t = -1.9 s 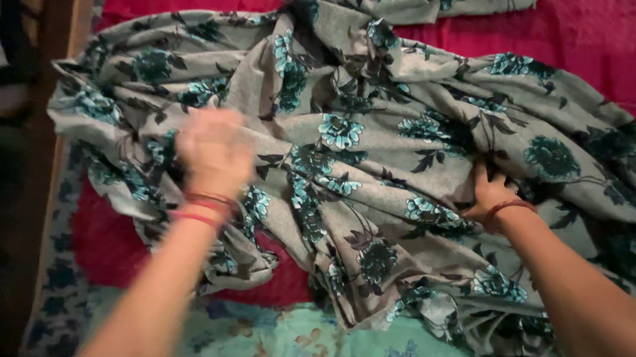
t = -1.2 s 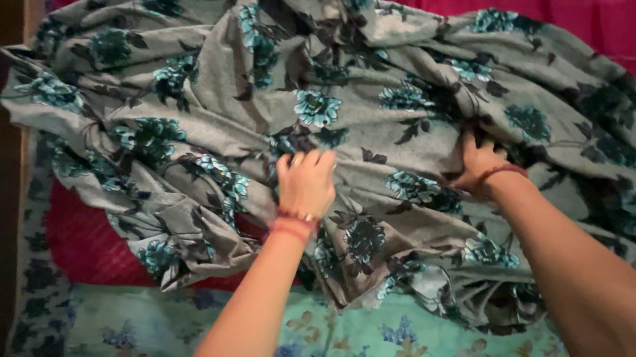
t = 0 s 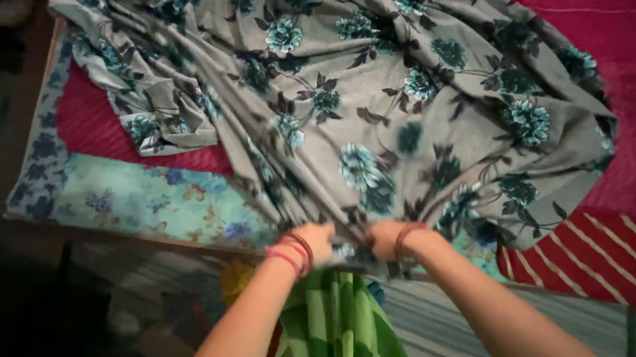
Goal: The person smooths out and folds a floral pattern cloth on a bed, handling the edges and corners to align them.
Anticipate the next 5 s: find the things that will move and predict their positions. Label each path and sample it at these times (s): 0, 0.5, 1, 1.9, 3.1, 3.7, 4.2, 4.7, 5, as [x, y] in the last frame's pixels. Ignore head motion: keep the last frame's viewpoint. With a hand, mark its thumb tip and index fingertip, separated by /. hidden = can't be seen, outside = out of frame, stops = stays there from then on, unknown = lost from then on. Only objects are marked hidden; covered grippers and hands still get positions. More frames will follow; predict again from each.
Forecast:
grey sheet with teal flowers: [333, 89] [329, 99] [360, 78] [467, 70] [635, 16] [630, 11] [624, 11] outside outside
left hand: [325, 241]/[327, 232] [379, 190]/[384, 151] [449, 145]/[447, 133] [549, 81]/[575, 39] outside outside outside unknown
right hand: [376, 244]/[367, 240] [419, 183]/[428, 145] [518, 158]/[515, 148] [586, 159]/[597, 160] outside outside outside outside outside

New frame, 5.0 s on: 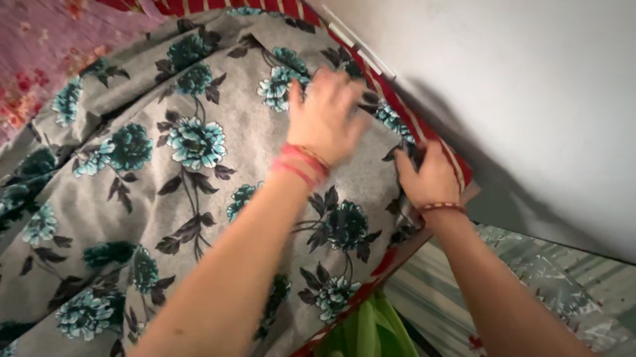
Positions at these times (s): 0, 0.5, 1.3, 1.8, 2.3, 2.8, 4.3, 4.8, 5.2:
grey sheet with teal flowers: [189, 183] [190, 186] [185, 195] [184, 192] [188, 194] [185, 191] [218, 172] [205, 178] [206, 188]
left hand: [355, 118]/[350, 85] [339, 135]/[333, 120] [341, 160]/[335, 142] [344, 139]/[327, 146] [334, 156]/[327, 154] [370, 178]/[394, 157] [354, 60]/[332, 20] [344, 112]/[329, 76] [334, 103]/[321, 76]
right hand: [398, 157]/[423, 147] [409, 158]/[387, 165] [431, 160]/[449, 147] [386, 193]/[398, 174] [455, 147]/[459, 149] [402, 188]/[402, 178] [475, 182]/[510, 183] [435, 172]/[462, 172] [420, 175]/[454, 154]

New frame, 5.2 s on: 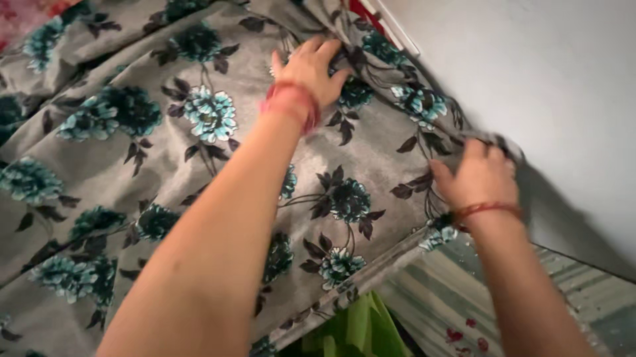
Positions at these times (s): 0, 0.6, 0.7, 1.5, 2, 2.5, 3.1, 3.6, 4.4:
grey sheet with teal flowers: [199, 159] [190, 197] [146, 227] [21, 341] outside outside outside outside outside
left hand: [347, 79]/[335, 47] [217, 179]/[183, 159] [207, 185]/[179, 164] outside outside outside outside outside outside
right hand: [428, 167]/[464, 148] [348, 126]/[373, 78] [298, 141]/[300, 104] outside/[31, 336] outside/[43, 316] outside outside outside outside

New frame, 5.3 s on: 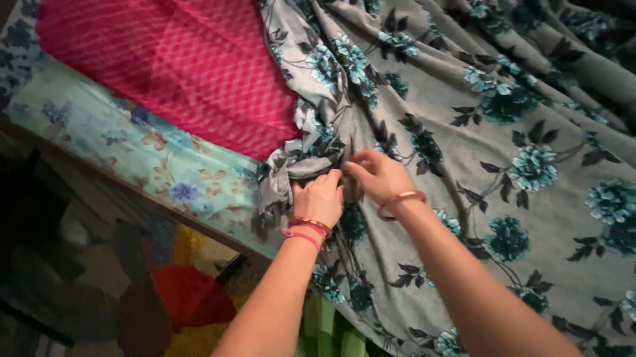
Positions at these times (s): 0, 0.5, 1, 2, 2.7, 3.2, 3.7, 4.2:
grey sheet with teal flowers: [477, 149] [412, 133] [243, 104] [275, 140] [257, 122] [264, 110] [293, 91] [319, 46]
left hand: [340, 189]/[336, 176] [275, 167]/[269, 155] [54, 94]/[56, 95] [113, 81]/[117, 88] [115, 73]/[99, 66] [215, 116]/[204, 74] [220, 118]/[217, 75] [215, 96]/[219, 77]
right hand: [350, 166]/[359, 162] [305, 138]/[317, 148] [51, 53]/[67, 34] [147, 193]/[148, 167] [162, 179]/[163, 168] [237, 126]/[240, 91] [242, 129]/[247, 92] [245, 120]/[249, 90]

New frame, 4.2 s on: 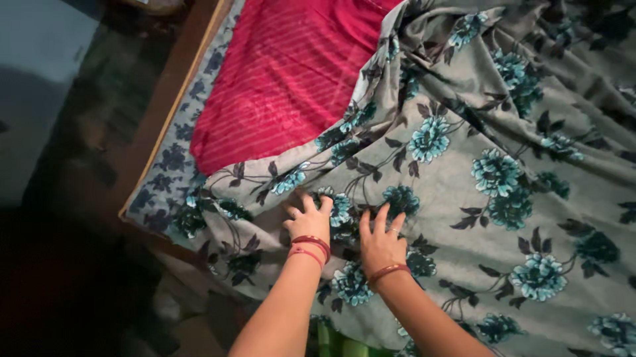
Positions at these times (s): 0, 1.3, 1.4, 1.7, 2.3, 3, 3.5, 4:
grey sheet with teal flowers: [467, 169] [267, 118] [258, 111] [271, 116] [342, 118] [396, 128] [446, 136] [500, 154]
left hand: [320, 216]/[323, 195] [205, 140]/[209, 148] [179, 139]/[187, 156] [173, 124]/[171, 136] [210, 176]/[216, 178] [241, 190]/[243, 193] [300, 220]/[267, 216] [333, 219]/[322, 223]
right hand: [367, 241]/[368, 208] [238, 2]/outside outside [238, 1]/outside [240, 141]/[240, 109] [289, 196]/[291, 167] [340, 225]/[344, 208] [409, 233]/[405, 230]

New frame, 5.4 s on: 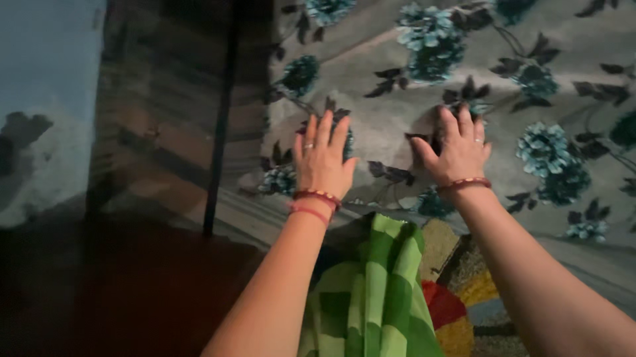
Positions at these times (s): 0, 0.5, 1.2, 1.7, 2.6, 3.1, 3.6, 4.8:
grey sheet with teal flowers: [462, 94] [500, 109] [528, 117] [544, 132] [531, 129] [515, 133] [498, 152] [452, 309]
left hand: [353, 161]/[341, 118] [385, 167]/[368, 113] [431, 169]/[434, 139] [483, 169]/[485, 135] [492, 157]/[491, 117] [485, 82]/[492, 64] [489, 83]/[480, 62] [280, 272]/[259, 262]
right hand: [414, 143]/[440, 107] [417, 152]/[447, 114] [553, 198]/[579, 178] [591, 194]/[595, 188] [623, 170]/[632, 170] outside [616, 162]/[634, 153] outside

